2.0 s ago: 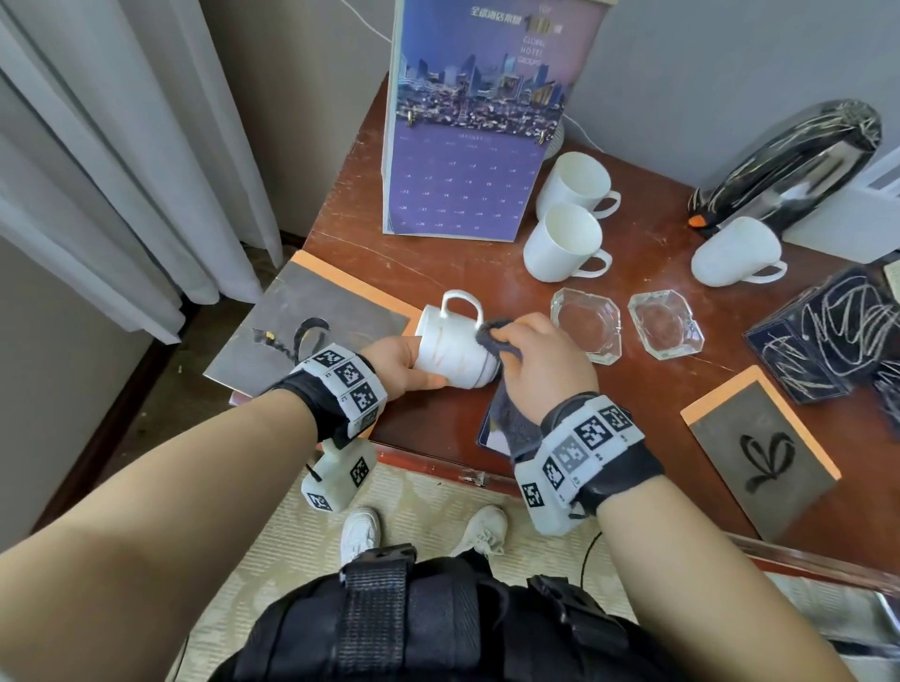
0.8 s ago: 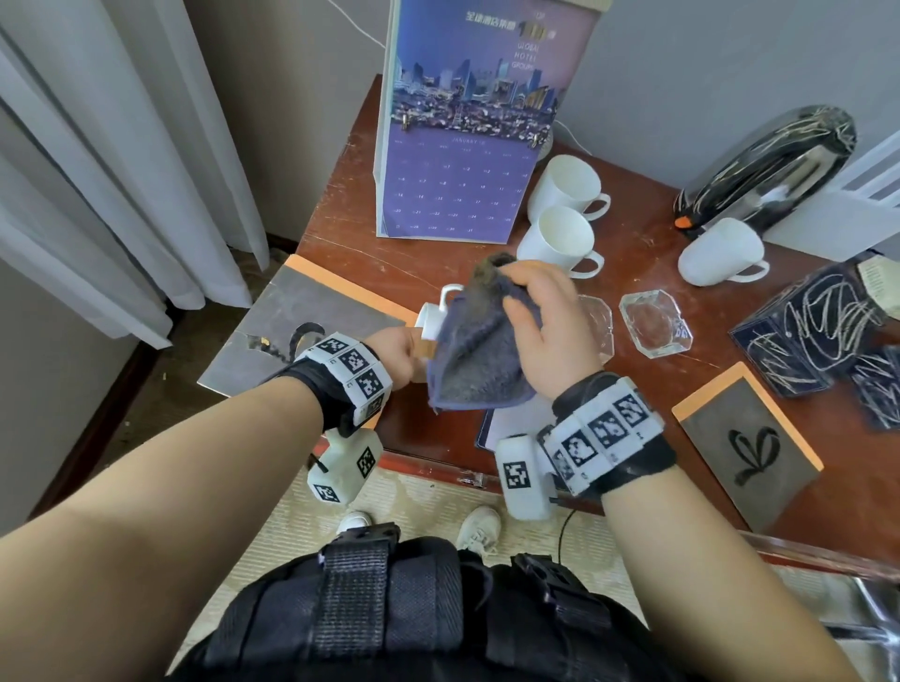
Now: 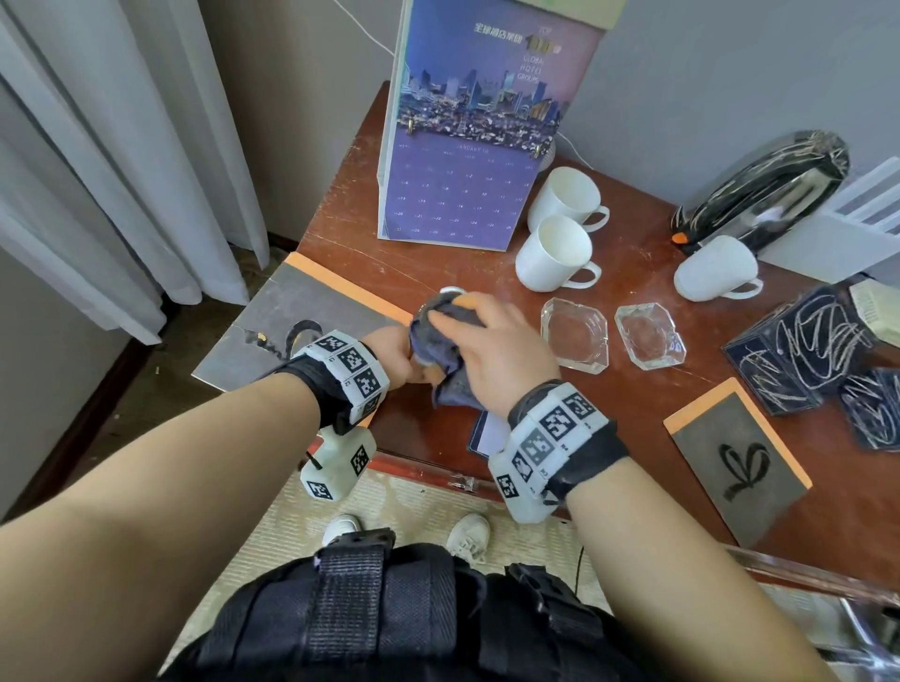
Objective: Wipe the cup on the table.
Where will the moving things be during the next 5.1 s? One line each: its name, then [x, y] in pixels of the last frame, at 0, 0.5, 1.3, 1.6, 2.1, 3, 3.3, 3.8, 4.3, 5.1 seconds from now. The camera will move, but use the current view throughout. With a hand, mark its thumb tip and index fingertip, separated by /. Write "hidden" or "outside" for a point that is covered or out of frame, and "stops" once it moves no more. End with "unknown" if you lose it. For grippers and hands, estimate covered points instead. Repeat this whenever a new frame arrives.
white ceramic mug: [447, 321] [441, 333] [446, 326] [456, 333] [439, 336] [465, 330] [463, 331] [462, 348] [470, 346] [459, 357]
dark gray cloth: [446, 352] [450, 345] [448, 352] [521, 335] [468, 330] [534, 336] [556, 332] [490, 332] [490, 321] [505, 357]
left hand: [436, 371]/[435, 369] [449, 376]/[444, 355] [436, 363]/[424, 350] [448, 342]/[437, 342] [448, 366]/[439, 355] [454, 339]/[443, 327] [443, 363]/[437, 331] [451, 345]/[460, 335] [461, 330]/[466, 326] [472, 377]/[468, 353]
right hand: [468, 346]/[430, 307] [463, 337]/[439, 297] [440, 330]/[446, 312] [534, 323]/[504, 288] [458, 308]/[450, 274] [543, 309]/[518, 278] [567, 295]/[548, 255] [495, 315]/[473, 279] [504, 314]/[473, 274] [511, 331]/[482, 306]

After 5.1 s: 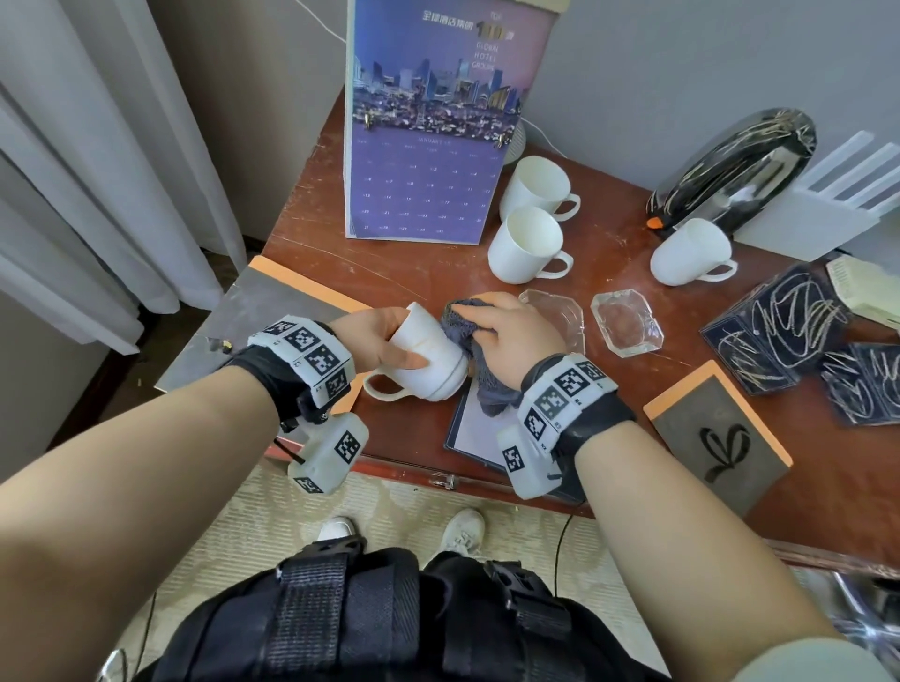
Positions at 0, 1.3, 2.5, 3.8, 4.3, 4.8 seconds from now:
white ceramic mug: [427, 354] [422, 346] [421, 331] [429, 329] [426, 336] [434, 339]
dark gray cloth: [477, 352] [463, 345] [468, 345] [441, 305] [434, 310] [497, 359]
left hand: [440, 374]/[438, 350] [401, 371]/[410, 345] [410, 319]/[411, 320] [419, 335]/[421, 332] [416, 339]/[413, 342] [436, 306]/[413, 331]
right hand: [481, 325]/[451, 301] [457, 319]/[434, 297] [462, 320]/[442, 297] [454, 331]/[412, 289] [408, 313]/[406, 290] [502, 323]/[481, 291]

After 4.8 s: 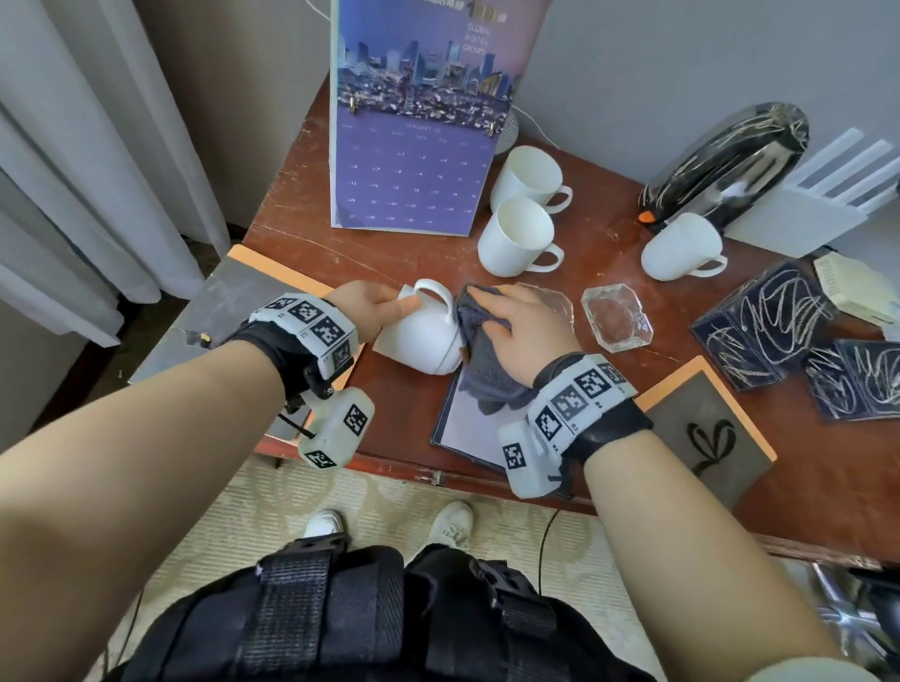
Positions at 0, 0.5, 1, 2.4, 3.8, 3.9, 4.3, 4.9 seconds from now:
white ceramic mug: [420, 333] [423, 318] [420, 313] [390, 329] [415, 266] [409, 262] [409, 292] [565, 289]
dark gray cloth: [485, 354] [466, 321] [469, 346] [412, 326] [473, 260] [459, 258] [458, 275] [688, 361]
left hand: [423, 299]/[399, 325] [424, 348]/[415, 320] [436, 318]/[415, 310] [405, 290]/[398, 315] [391, 254]/[413, 248] [396, 249]/[417, 246] [423, 278]/[409, 264] [575, 290]/[565, 275]
right hand: [490, 318]/[469, 284] [477, 295]/[460, 257] [486, 336]/[470, 318] [419, 352]/[385, 314] [469, 248]/[455, 184] [457, 258]/[432, 204] [462, 262]/[432, 216] [692, 332]/[677, 289]

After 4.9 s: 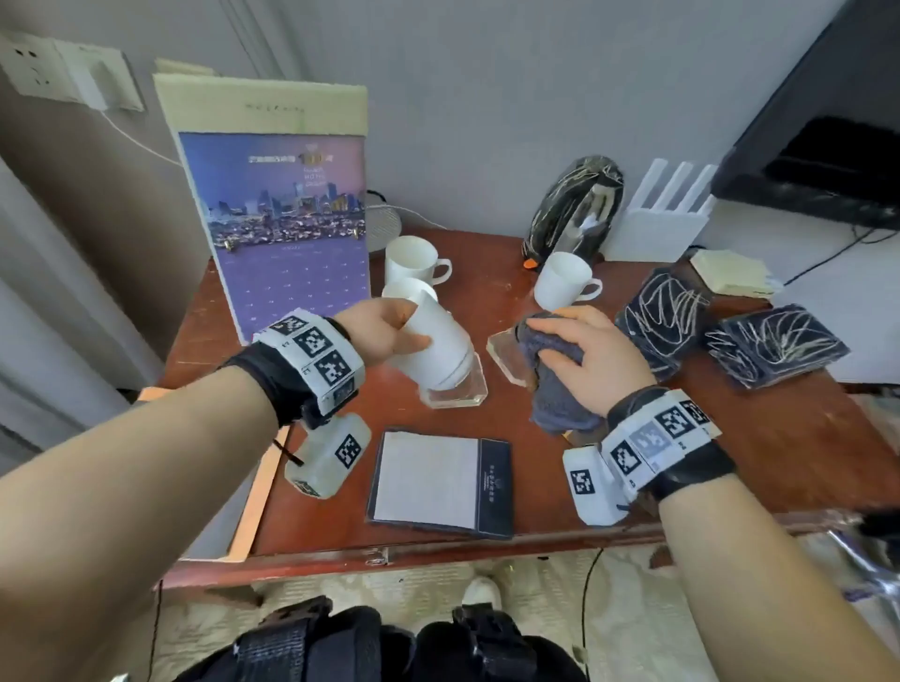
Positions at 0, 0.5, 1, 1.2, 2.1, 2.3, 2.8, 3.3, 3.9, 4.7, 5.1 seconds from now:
white ceramic mug: [433, 345] [502, 289] [486, 271] stops
white ceramic mug: [562, 281] [562, 281] [562, 281] [562, 281] [561, 280] [563, 287] [553, 288] [328, 430] [312, 469] [302, 470] [318, 457]
dark gray cloth: [554, 375] [607, 327] [609, 321] [608, 318] [638, 329] [645, 336] [649, 367] [448, 455] [326, 448] [305, 460] [345, 445]
left hand: [438, 343]/[432, 334] [517, 286]/[500, 275] [501, 280]/[487, 277] [499, 281]/[486, 280] [562, 289]/[550, 289] [569, 288]/[551, 290] [546, 294]/[531, 294] [317, 452]/[313, 447] [311, 486]/[307, 476] [306, 485]/[310, 463] [307, 479]/[308, 457]
right hand: [547, 351]/[526, 320] [599, 309]/[577, 289] [603, 305]/[581, 290] [601, 303]/[581, 286] [636, 313]/[615, 297] [642, 319]/[621, 302] [644, 341]/[623, 315] [431, 430]/[404, 399] [323, 446]/[299, 422] [296, 441]/[266, 438] [344, 429]/[310, 428]

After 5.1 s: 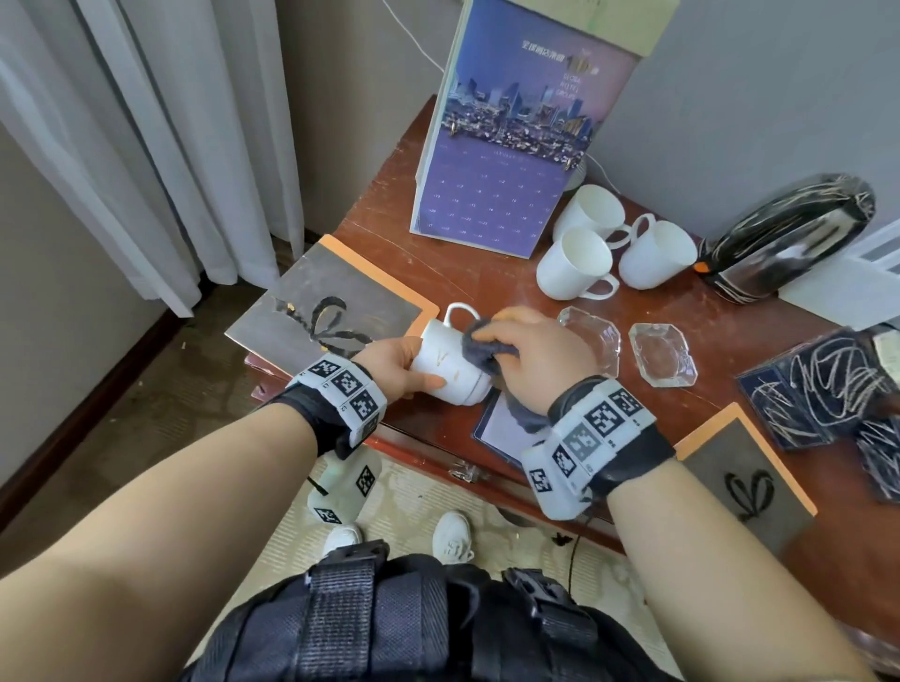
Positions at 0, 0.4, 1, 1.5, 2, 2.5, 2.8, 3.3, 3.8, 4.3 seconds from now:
white ceramic mug: [451, 363] [455, 362] [452, 360] [458, 353] [442, 352] [442, 349] [458, 342] [463, 342] [462, 372] [458, 377]
dark gray cloth: [495, 364] [512, 379] [486, 350] [497, 352] [447, 338] [453, 341] [499, 358] [519, 370] [505, 381] [478, 310]
left hand: [442, 378]/[444, 358] [446, 376]/[446, 355] [447, 372]/[447, 357] [454, 354]/[444, 353] [443, 372]/[431, 379] [449, 369]/[431, 373] [452, 370]/[443, 359] [452, 368]/[440, 352] [447, 399]/[449, 375] [451, 394]/[448, 382]
right hand: [501, 349]/[468, 334] [522, 375]/[493, 358] [488, 344]/[463, 321] [501, 344]/[476, 324] [451, 342]/[425, 311] [449, 327]/[445, 302] [496, 352]/[489, 333] [522, 356]/[502, 334] [494, 362]/[492, 328] [472, 344]/[482, 298]

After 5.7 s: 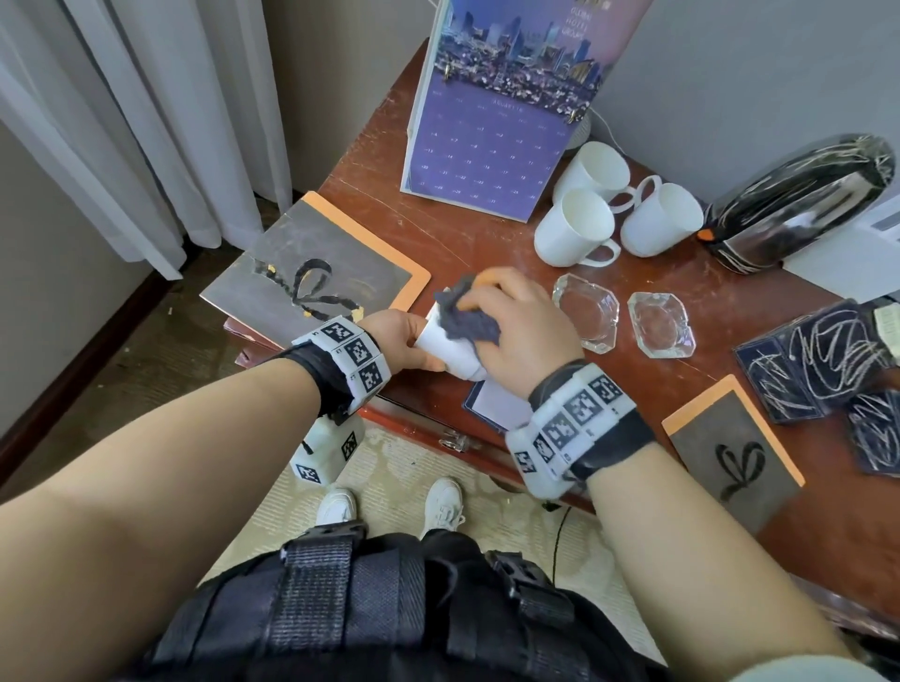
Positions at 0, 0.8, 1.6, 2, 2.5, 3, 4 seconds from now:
white ceramic mug: [450, 346] [476, 317] [507, 340] [483, 326] [487, 328] [483, 313] [482, 313]
dark gray cloth: [464, 315] [572, 312] [536, 295] [518, 324] [511, 307] [534, 312] [539, 279]
left hand: [442, 362]/[442, 356] [481, 319]/[479, 311] [511, 368]/[514, 352] [487, 352]/[493, 337] [483, 344]/[492, 329] [489, 313]/[485, 305] [463, 322]/[466, 323]
right hand: [483, 335]/[460, 312] [571, 312]/[570, 279] [532, 297]/[527, 264] [527, 353]/[517, 324] [515, 319]/[504, 295] [537, 309]/[530, 284] [545, 276]/[527, 255]

